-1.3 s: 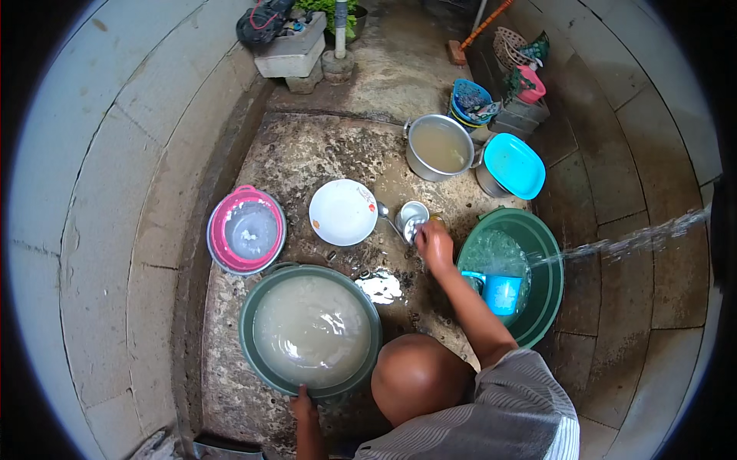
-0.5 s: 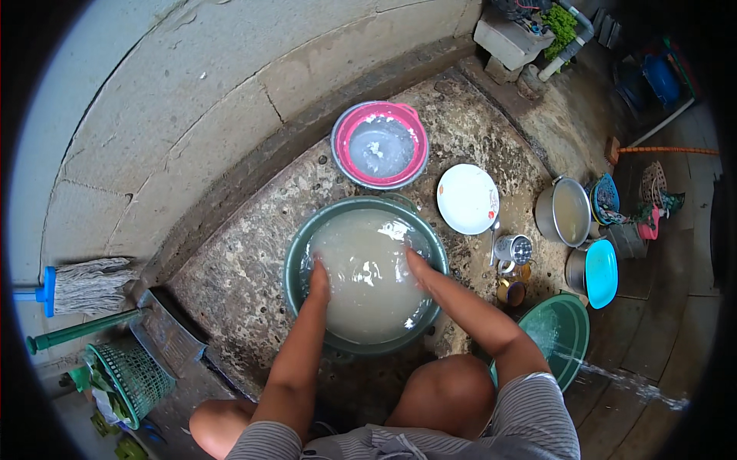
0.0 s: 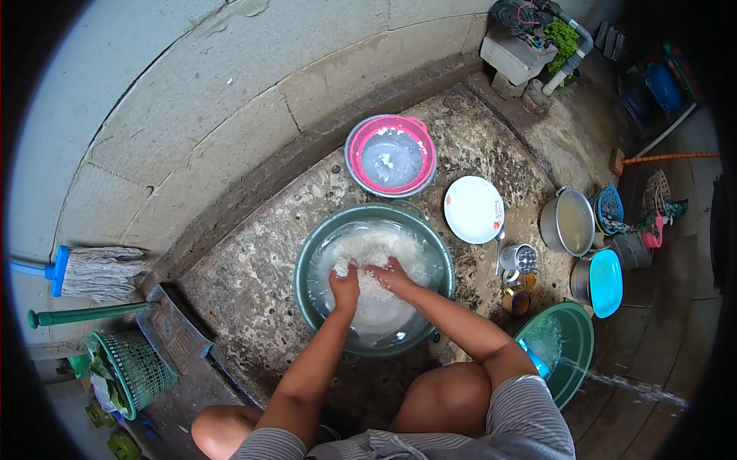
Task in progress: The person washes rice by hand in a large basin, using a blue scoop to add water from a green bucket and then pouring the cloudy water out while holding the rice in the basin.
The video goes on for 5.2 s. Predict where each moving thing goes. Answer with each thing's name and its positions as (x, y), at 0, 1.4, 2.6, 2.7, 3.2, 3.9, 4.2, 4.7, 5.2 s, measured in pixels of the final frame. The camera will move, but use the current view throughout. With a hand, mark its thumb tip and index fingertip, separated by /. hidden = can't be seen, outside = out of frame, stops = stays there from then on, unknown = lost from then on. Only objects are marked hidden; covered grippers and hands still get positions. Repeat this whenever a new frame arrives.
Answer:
left hand: (355, 263)/(350, 259) (352, 264)/(349, 246) (350, 272)/(348, 269) (348, 265)/(343, 260) (360, 298)/(349, 299) (354, 273)/(343, 267) (348, 269)/(339, 250) (348, 272)/(360, 278) (363, 268)/(362, 265)
right hand: (365, 265)/(371, 264) (366, 263)/(364, 253) (364, 276)/(363, 273) (364, 264)/(362, 256) (393, 277)/(404, 267) (365, 277)/(363, 273) (369, 262)/(364, 240) (373, 269)/(367, 274) (390, 237)/(378, 250)

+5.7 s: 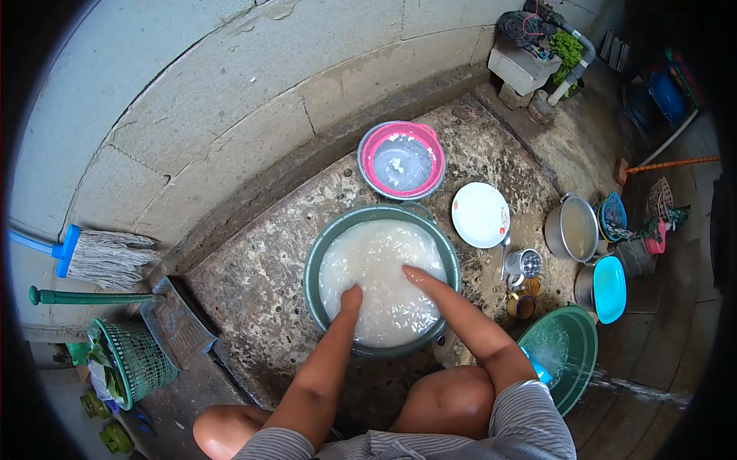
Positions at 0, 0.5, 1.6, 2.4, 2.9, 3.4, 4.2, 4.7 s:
blue plastic water scoop: (540, 371) (540, 371) (540, 371) (540, 371) (540, 371) (530, 380) (554, 373) (559, 347)
left hand: (365, 292)/(358, 290) (372, 261)/(369, 255) (364, 293)/(369, 287) (364, 290)/(367, 269) (327, 291)/(335, 279) (312, 327)/(315, 318) outside (229, 320)/(221, 303)
right hand: (392, 270)/(394, 273) (384, 257)/(385, 263) (394, 291)/(393, 267) (392, 289)/(385, 269) (444, 295)/(439, 274) (520, 361)/(509, 364) (534, 342)/(524, 344) (563, 345)/(550, 346)

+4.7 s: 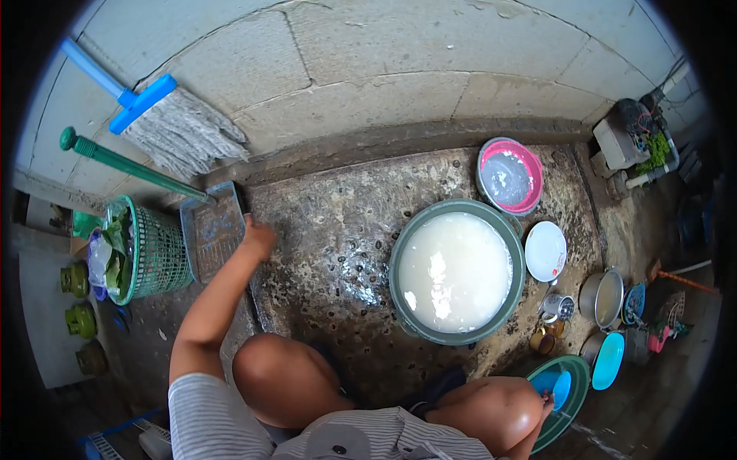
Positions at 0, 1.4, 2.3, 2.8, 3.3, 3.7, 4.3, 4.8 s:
large green rice basin: (457, 271) (457, 271) (455, 273) (455, 278) (466, 290) (473, 295) (464, 287) (466, 289)
blue plastic water scoop: (553, 389) (360, 168) (540, 400) (555, 395) (560, 387) (541, 390) (540, 390) (554, 395)
left hand: (283, 253)/(279, 233) (369, 204)/(364, 204) (401, 241)/(401, 224) (385, 250)/(386, 238) (387, 267)/(388, 248) (396, 269)/(396, 250) (389, 269)/(389, 252) (392, 275)/(386, 248)
right hand: (554, 389)/(544, 386) (388, 222)/(392, 192) (525, 426)/(539, 421) (537, 395)/(551, 390) (552, 346)/(560, 341) (522, 394)/(516, 398) (529, 404)/(519, 404) (538, 374)/(548, 370)

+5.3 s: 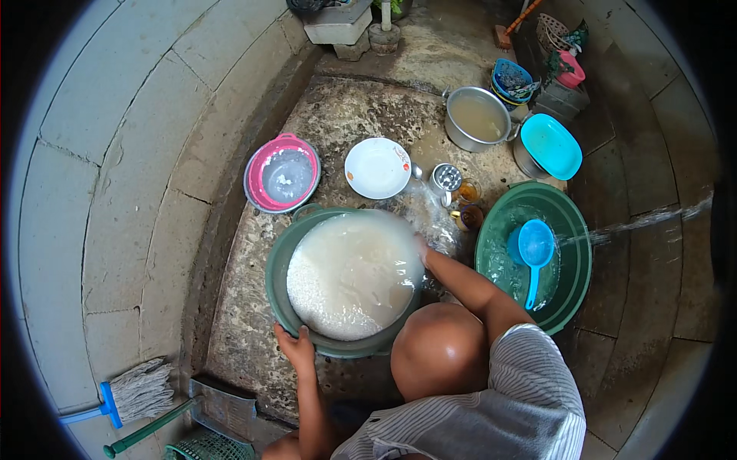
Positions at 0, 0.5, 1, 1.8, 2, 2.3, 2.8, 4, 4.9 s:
large green rice basin: (344, 282) (324, 294) (316, 301) (324, 293) (322, 296) (325, 293) (324, 292) (327, 291) (330, 289)
left hand: (300, 329)/(280, 318) (286, 342)/(265, 332) (283, 346)/(261, 336) (289, 340)/(268, 327) (288, 341)/(267, 329) (289, 339)/(268, 326) (290, 338)/(269, 325) (295, 335)/(273, 322) (296, 331)/(274, 317)
right hand: (395, 230)/(388, 234) (374, 252)/(369, 253) (371, 258)/(369, 260) (383, 247)/(379, 252) (382, 249)/(378, 255) (383, 236)/(375, 243) (382, 229)/(371, 235) stops

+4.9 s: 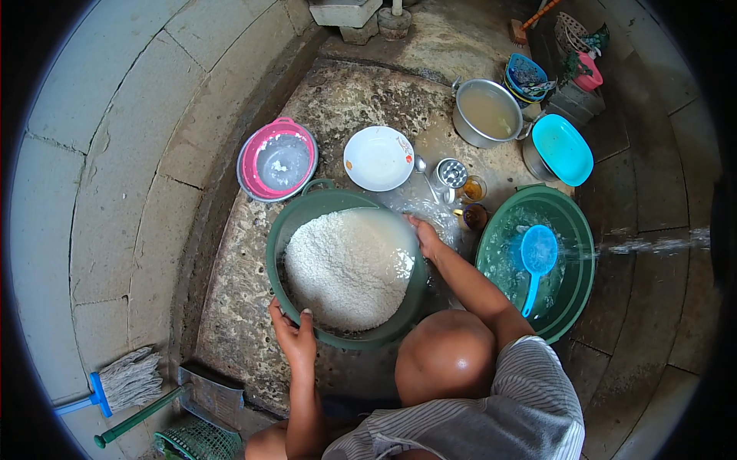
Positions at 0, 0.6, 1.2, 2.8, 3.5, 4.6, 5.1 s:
large green rice basin: (347, 269) (347, 269) (360, 259) (308, 275) stops
blue plastic water scoop: (536, 250) (536, 250) (536, 250) (355, 217) (554, 244) (460, 218) (314, 203)
left hand: (305, 313)/(283, 295) (305, 312)/(284, 295) (303, 310)/(280, 292) (356, 265)/(343, 244) (365, 299)/(369, 276) (375, 247)/(369, 232) (327, 229)/(327, 226)
right hand: (409, 216)/(397, 217) (408, 215)/(396, 216) (405, 222)/(401, 216) (393, 247)/(395, 233) (538, 274)/(552, 264) (477, 263)/(479, 267) (366, 231)/(367, 217)

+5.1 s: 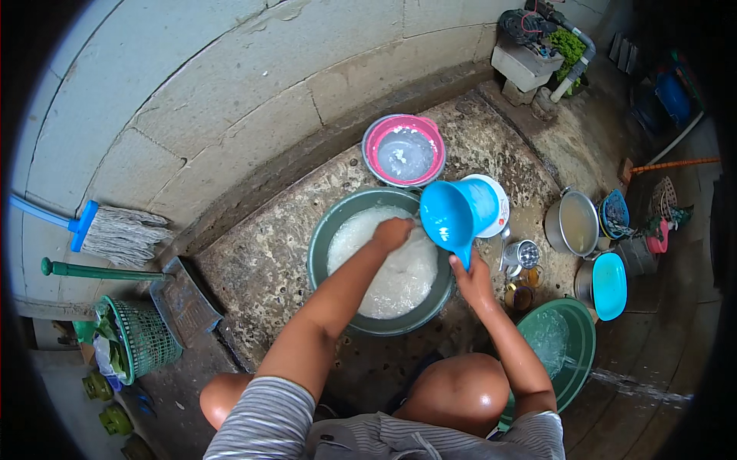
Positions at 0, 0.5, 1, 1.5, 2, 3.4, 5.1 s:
blue plastic water scoop: (457, 212) (356, 191) (559, 275) (530, 348) (558, 335) (549, 348) (538, 360)
left hand: (407, 233)/(407, 230) (347, 227)/(354, 214) (362, 281)/(347, 259) (368, 261)/(357, 271) (364, 246)/(360, 243) (371, 280)/(370, 262) (334, 240)/(331, 222)
right hand: (455, 258)/(460, 247) (379, 247)/(384, 217) (526, 308)/(532, 303) (505, 359)/(503, 359) (534, 360)/(529, 359) (522, 365)/(521, 369) unknown

